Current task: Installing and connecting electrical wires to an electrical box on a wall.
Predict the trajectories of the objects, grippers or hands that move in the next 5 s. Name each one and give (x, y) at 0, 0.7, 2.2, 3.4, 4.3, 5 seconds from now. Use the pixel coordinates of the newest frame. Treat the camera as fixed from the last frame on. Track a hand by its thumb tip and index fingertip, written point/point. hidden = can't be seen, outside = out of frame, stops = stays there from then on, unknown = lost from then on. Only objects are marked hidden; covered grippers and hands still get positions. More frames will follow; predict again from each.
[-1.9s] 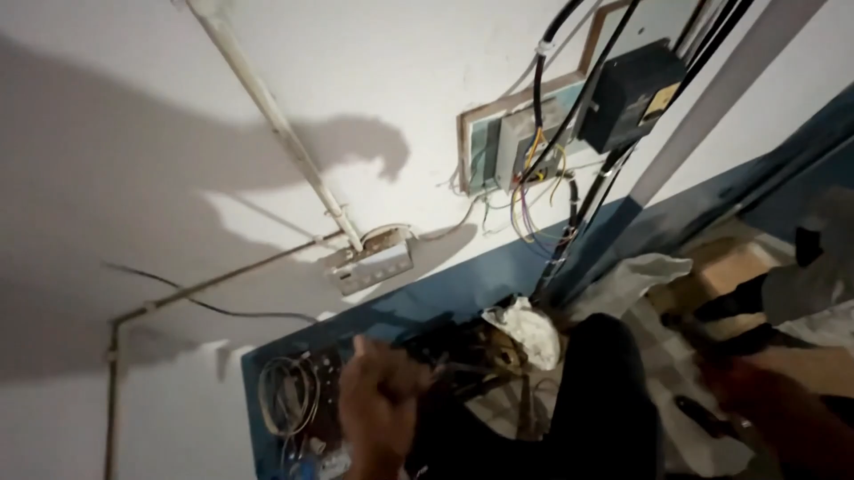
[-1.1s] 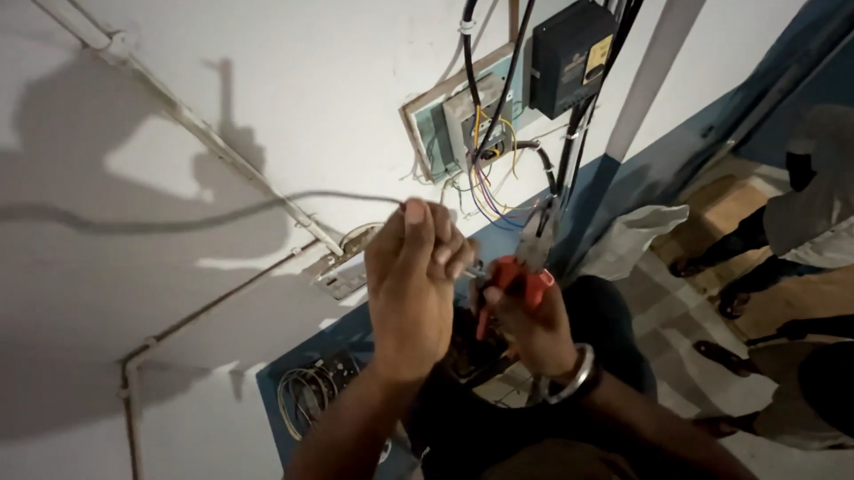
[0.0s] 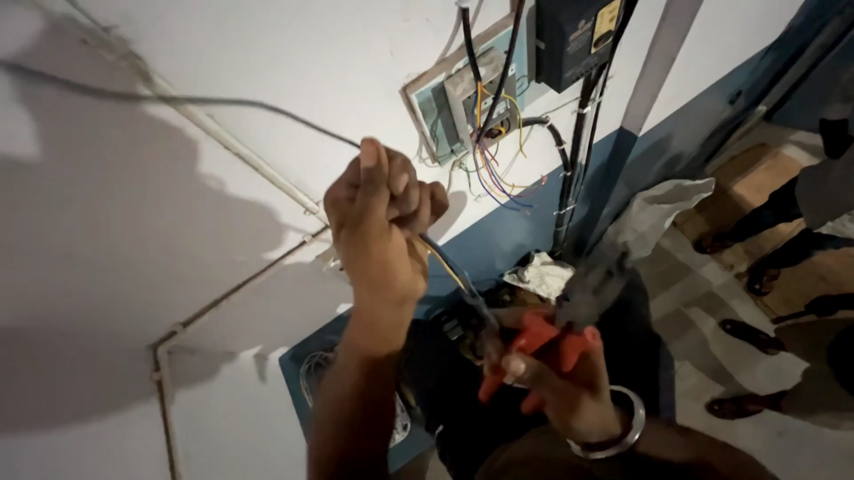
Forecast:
red-handled pliers: (560, 333) (553, 311) (531, 362) (545, 356) (528, 378) (573, 365)
short thin black cable with stripped ends: (300, 120) (459, 204) (494, 258) (500, 277) (489, 320) (478, 264)
left hand: (360, 143)/(398, 193) (513, 278)/(500, 275) (518, 281)/(503, 290) (523, 284)/(518, 287) (475, 309)/(486, 324) (494, 281)/(498, 291)
right hand: (511, 356)/(497, 332) (528, 318)/(514, 301) (531, 391)/(516, 388) (537, 382)/(537, 379) (530, 399)/(533, 400) (586, 390)/(584, 379)

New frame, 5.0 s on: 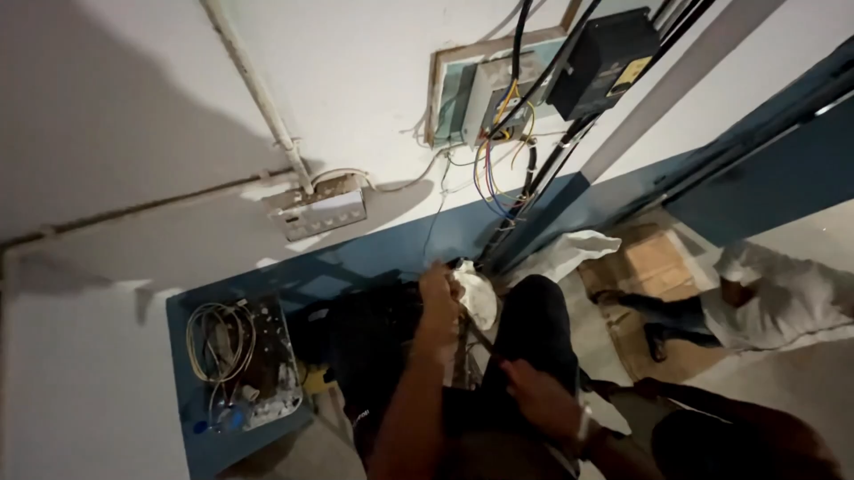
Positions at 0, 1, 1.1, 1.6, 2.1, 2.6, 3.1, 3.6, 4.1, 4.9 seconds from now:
red-handled pliers: (502, 363) (562, 383) (572, 375) (559, 361) (554, 364) (611, 422) (571, 399) (566, 398) (578, 465) (561, 402)
short thin black cable with stripped ends: (431, 247) (464, 254) (473, 260) (467, 264) (458, 268) (438, 295) (456, 287) (480, 307) (420, 368) (398, 258)
left hand: (441, 267)/(443, 278) (467, 268)/(474, 306) (474, 270)/(481, 310) (468, 272)/(483, 310) (460, 273)/(472, 313) (447, 316)/(450, 367) (468, 322)/(475, 365) (482, 328)/(483, 374) (417, 434)/(425, 442) (454, 322)/(468, 359)
right hand: (508, 387)/(507, 377) (572, 403)/(566, 367) (573, 393)/(576, 355) (577, 382)/(571, 332) (563, 374)/(564, 338) (635, 423)/(621, 398) (573, 425)/(568, 383) (588, 408)/(574, 363) (595, 477)/(589, 454) (561, 438)/(569, 379)

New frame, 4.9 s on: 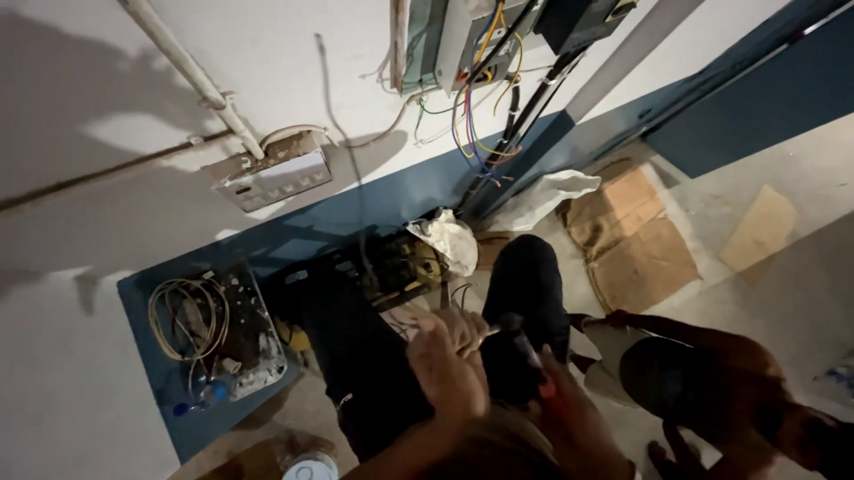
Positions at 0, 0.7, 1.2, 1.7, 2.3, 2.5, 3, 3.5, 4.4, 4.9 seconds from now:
red-handled pliers: (539, 373) (550, 367) (538, 361) (522, 371) (531, 385) (531, 385) (526, 368) (516, 375) (510, 370) (504, 367)
short thin black cable with stripped ends: (363, 240) (442, 237) (599, 219) (468, 345) (453, 341) (447, 301) (446, 305) (448, 304) (393, 253) (410, 331)
left hand: (431, 312)/(447, 350) (493, 339)/(493, 359) (532, 384)/(538, 366) (429, 334)/(438, 350) (489, 365)/(494, 363) (492, 362)/(500, 362) (489, 353)/(494, 346) (464, 348)/(476, 348) (451, 350)/(457, 345) (451, 323)/(450, 327)
right hand: (539, 409)/(547, 350) (548, 395)/(551, 342) (541, 385)/(539, 371) (522, 391)/(521, 396) (533, 414)/(528, 402) (533, 416)/(519, 387) (514, 389)/(516, 377) (506, 394)/(505, 398) (507, 385)/(508, 384) (509, 381)/(510, 377)

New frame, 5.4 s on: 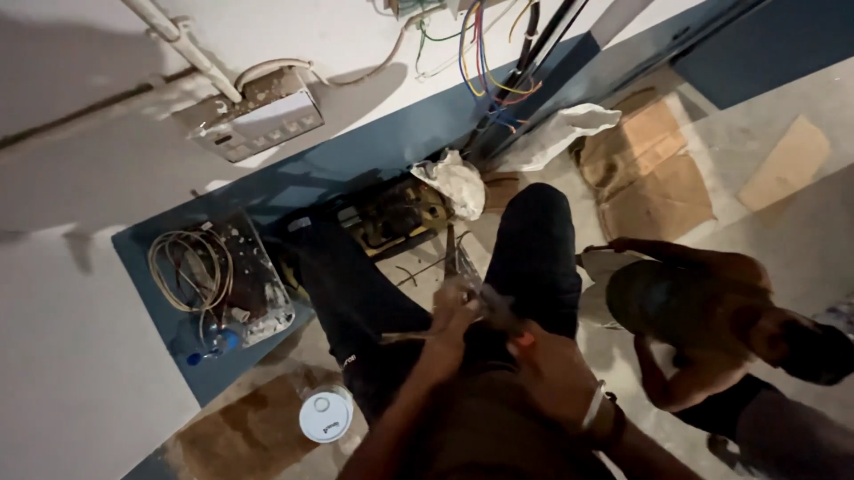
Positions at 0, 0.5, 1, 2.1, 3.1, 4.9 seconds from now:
red-handled pliers: (516, 331) (536, 333) (535, 342) (508, 338) (445, 293) outside
short thin black cable with stripped ends: (414, 335) (433, 370) (451, 401) (432, 313) (398, 281) hidden
left hand: (469, 300)/(470, 284) (496, 312)/(491, 330) (511, 333)/(506, 342) (483, 341)/(473, 337) (400, 290)/(395, 279) unknown
right hand: (513, 345)/(516, 337) (534, 356)/(533, 354) (555, 359)/(545, 305) (502, 344)/(512, 342) (425, 300)/(426, 303) outside

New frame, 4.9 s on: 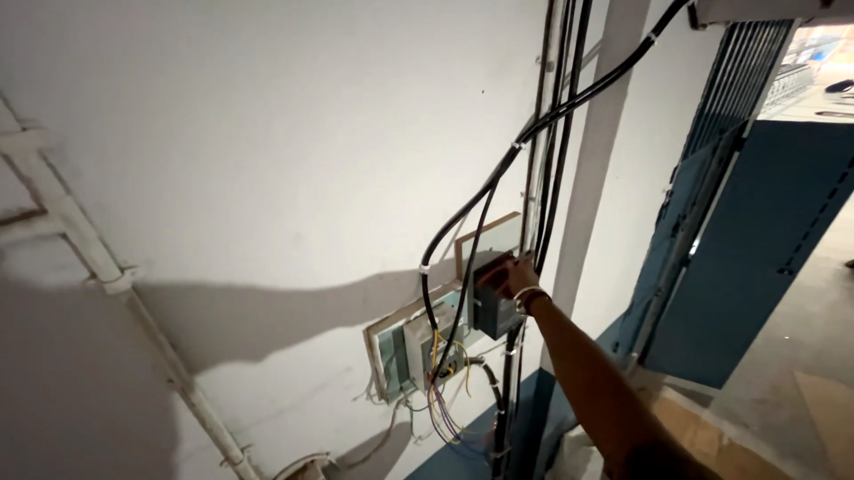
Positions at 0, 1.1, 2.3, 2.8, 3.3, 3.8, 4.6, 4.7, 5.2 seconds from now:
right hand: (507, 259)/(495, 273) (519, 427)/(512, 421) outside outside outside outside outside outside outside

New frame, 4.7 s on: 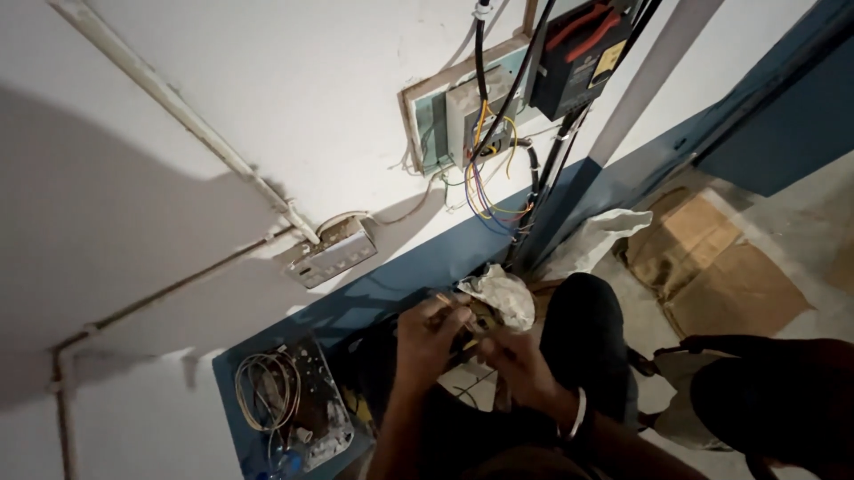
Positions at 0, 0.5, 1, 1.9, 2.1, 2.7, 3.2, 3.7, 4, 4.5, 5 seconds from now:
short thin black cable with stripped ends: (464, 320) (468, 338) (473, 350) (506, 259) (496, 264) (425, 280) (403, 280) (380, 280) (428, 230) (454, 235) (461, 189)
long black cable with colored cores: (520, 72) (520, 72) (520, 72) (520, 72) (520, 72) (520, 72) (542, 24) (575, 13) (585, 47) (584, 85) (590, 158)
left hand: (463, 310)/(461, 302) (463, 322)/(466, 317) (465, 333)/(466, 331) (494, 299)/(507, 283) (489, 287)/(483, 301) (430, 326)/(431, 341) unknown
right hand: (486, 342)/(481, 355) (483, 356)/(487, 380) (480, 361)/(488, 383) (504, 274)/(496, 284) (511, 262)/(506, 266) (519, 195)/(512, 201) (467, 156)/(475, 160) (522, 174)/(527, 175) (544, 225)/(541, 221) (566, 248)/(570, 221) (590, 245)/(594, 224)

